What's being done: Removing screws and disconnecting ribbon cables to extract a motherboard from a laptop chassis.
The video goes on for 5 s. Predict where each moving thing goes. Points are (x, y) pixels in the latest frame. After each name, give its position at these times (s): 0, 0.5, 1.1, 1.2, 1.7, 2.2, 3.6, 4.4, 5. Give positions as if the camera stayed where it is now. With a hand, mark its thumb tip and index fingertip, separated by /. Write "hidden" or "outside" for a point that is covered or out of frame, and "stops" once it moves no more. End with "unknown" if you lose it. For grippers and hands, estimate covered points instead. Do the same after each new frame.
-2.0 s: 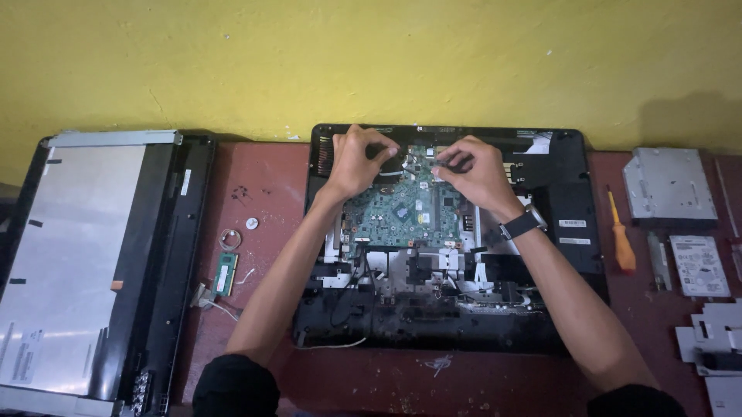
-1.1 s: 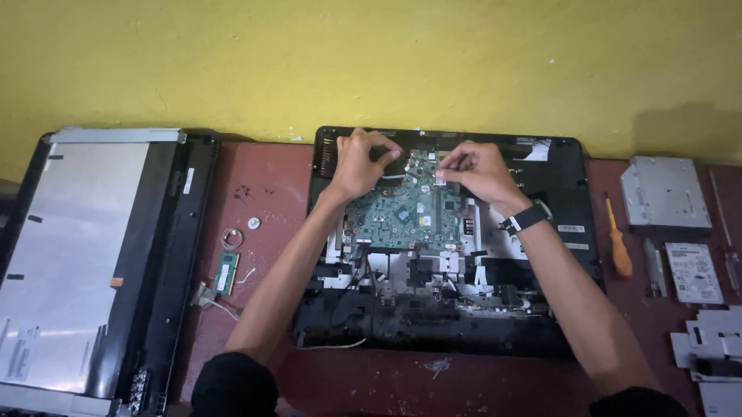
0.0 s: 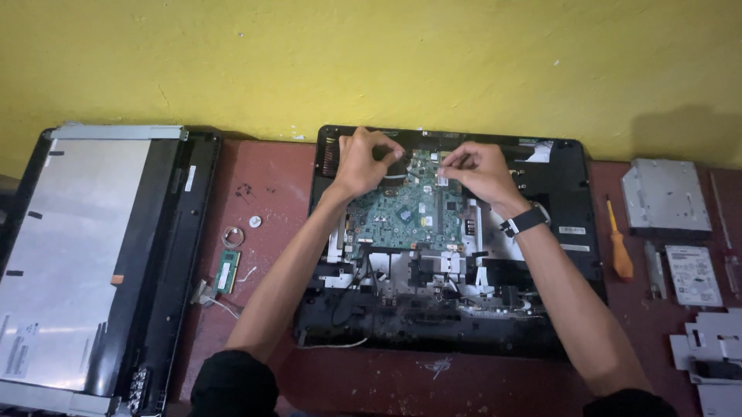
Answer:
left hand: (398, 154)/(401, 152) (396, 155)/(400, 153) (396, 157)/(400, 155) (396, 158)/(400, 154) (396, 157)/(400, 154) (398, 156)/(400, 154) (396, 158)/(400, 155) (396, 158)/(400, 150) (369, 176)/(378, 167)

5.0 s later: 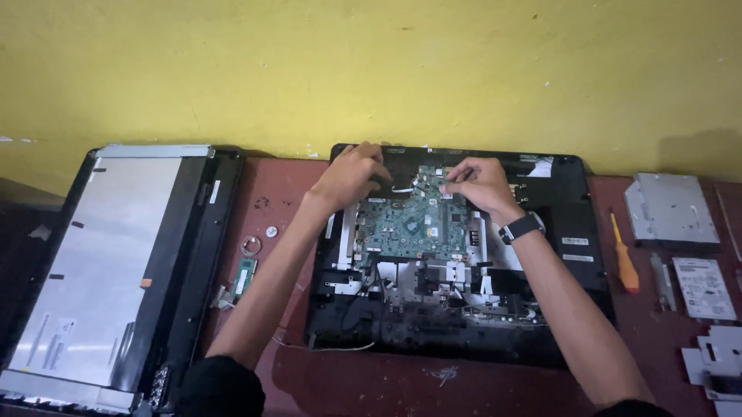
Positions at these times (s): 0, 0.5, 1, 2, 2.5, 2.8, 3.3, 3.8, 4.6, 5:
left hand: (376, 189)/(384, 181) (380, 195)/(378, 188) (401, 171)/(398, 166) (398, 161)/(398, 164) (401, 167)/(398, 165) (400, 176)/(392, 175) (405, 169)/(398, 166) (412, 170)/(405, 171) (391, 175)/(391, 168) (395, 172)/(395, 167)

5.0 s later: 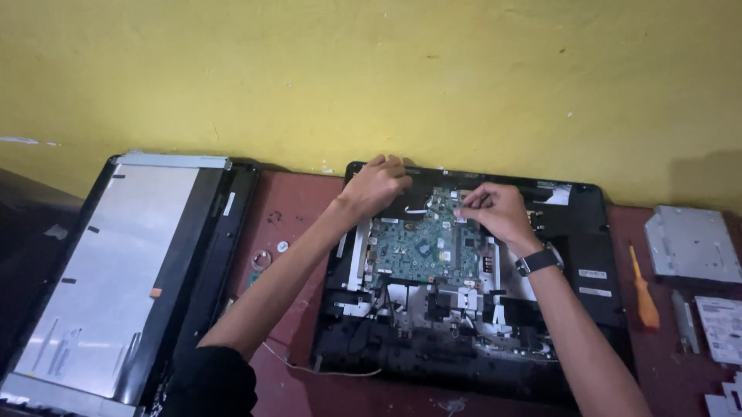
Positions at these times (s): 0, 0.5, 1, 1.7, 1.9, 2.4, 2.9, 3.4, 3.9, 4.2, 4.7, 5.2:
left hand: (406, 191)/(406, 187) (414, 172)/(412, 175) (409, 170)/(405, 169) (426, 189)/(423, 190) (424, 193)/(428, 189) (420, 187)/(424, 183) (421, 187)/(427, 177) (428, 186)/(435, 177) (416, 183)/(426, 182) (418, 185)/(424, 188) (426, 187)/(428, 192) (419, 187)/(419, 188)
right hand: (457, 215)/(462, 202) (456, 215)/(462, 203) (455, 215)/(462, 204) (456, 214)/(463, 189) (458, 205)/(457, 190) (460, 199)/(458, 191) (448, 194)/(443, 191) (454, 177)/(446, 178) (450, 184)/(446, 186) (450, 188)/(450, 193) (445, 191)/(445, 185) (461, 192)/(453, 194)

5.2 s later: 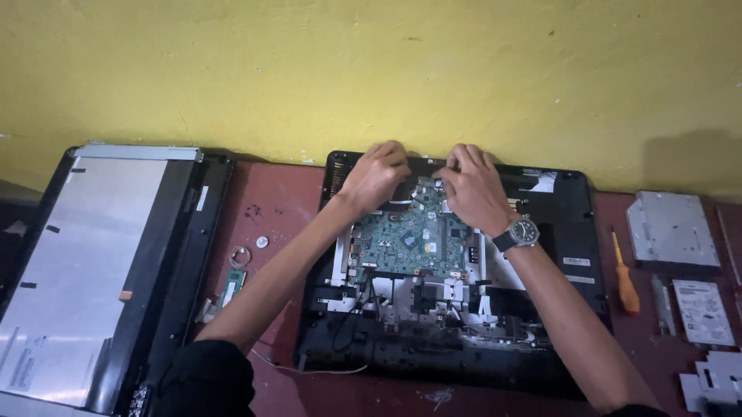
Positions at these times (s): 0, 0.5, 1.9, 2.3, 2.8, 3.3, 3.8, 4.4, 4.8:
left hand: (405, 175)/(405, 176) (406, 164)/(403, 171) (409, 183)/(412, 179) (406, 179)/(411, 179) (382, 170)/(393, 160) (331, 187)/(328, 167) (241, 225)/(258, 210) (275, 281)/(273, 277) (246, 251)/(256, 237)
right hand: (448, 179)/(440, 182) (443, 179)/(440, 181) (443, 180)/(445, 179) (446, 177)/(440, 182) (477, 194)/(467, 179) (555, 221)/(553, 210) (555, 222)/(551, 209) (543, 226)/(540, 214) (543, 225)/(541, 214)

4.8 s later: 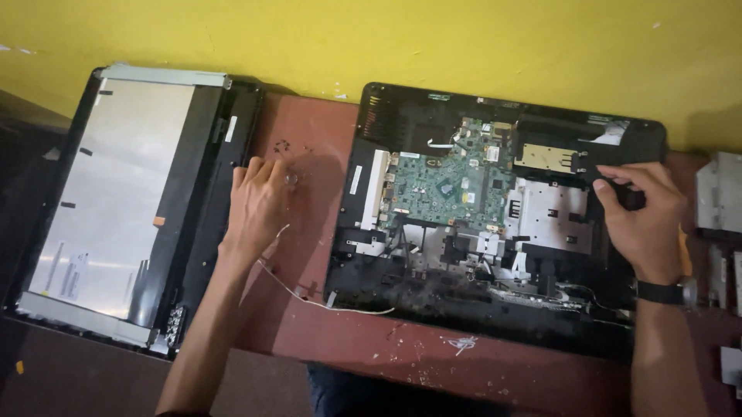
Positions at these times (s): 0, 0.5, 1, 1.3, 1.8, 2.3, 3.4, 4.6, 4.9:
left hand: (275, 186)/(286, 172) (294, 175)/(295, 166) (436, 170)/(451, 149) (427, 168)/(439, 154) (427, 169)/(442, 145) (430, 165)/(443, 138) (438, 164)/(444, 157) (246, 209)/(253, 193) (269, 228)/(249, 213)
right hand: (601, 182)/(601, 168) (606, 178)/(605, 165) (477, 188)/(471, 179) (450, 187)/(444, 174) (446, 183)/(438, 171) (442, 182)/(435, 165) (449, 190)/(441, 181) (483, 188)/(477, 163) (604, 217)/(605, 174)

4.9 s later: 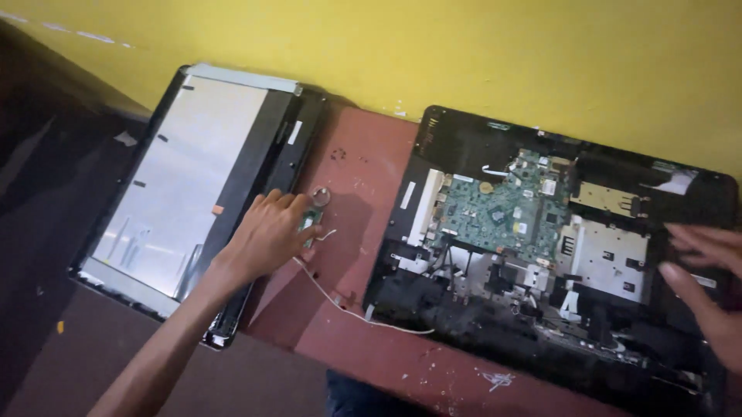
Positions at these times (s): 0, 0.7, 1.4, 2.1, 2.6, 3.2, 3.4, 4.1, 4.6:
green RAM stick: (311, 226) (313, 223) (323, 224) (518, 174) (512, 192) (516, 178) (515, 178) (517, 191) (518, 198)
left hand: (319, 230)/(303, 213) (314, 235)/(308, 205) (321, 243)/(316, 228) (529, 185)/(521, 154) (518, 191)/(519, 186) (517, 189)/(517, 185) (518, 189)/(516, 184) (512, 189)/(517, 180) (506, 186)/(517, 180)
right hand: (669, 268)/(675, 223) (695, 316)/(713, 288) (556, 243)/(505, 229) (558, 227)/(512, 223) (558, 224)/(516, 229) (552, 225)/(532, 194) (549, 224)/(530, 193) (551, 230)/(534, 182) (549, 227)/(544, 180)

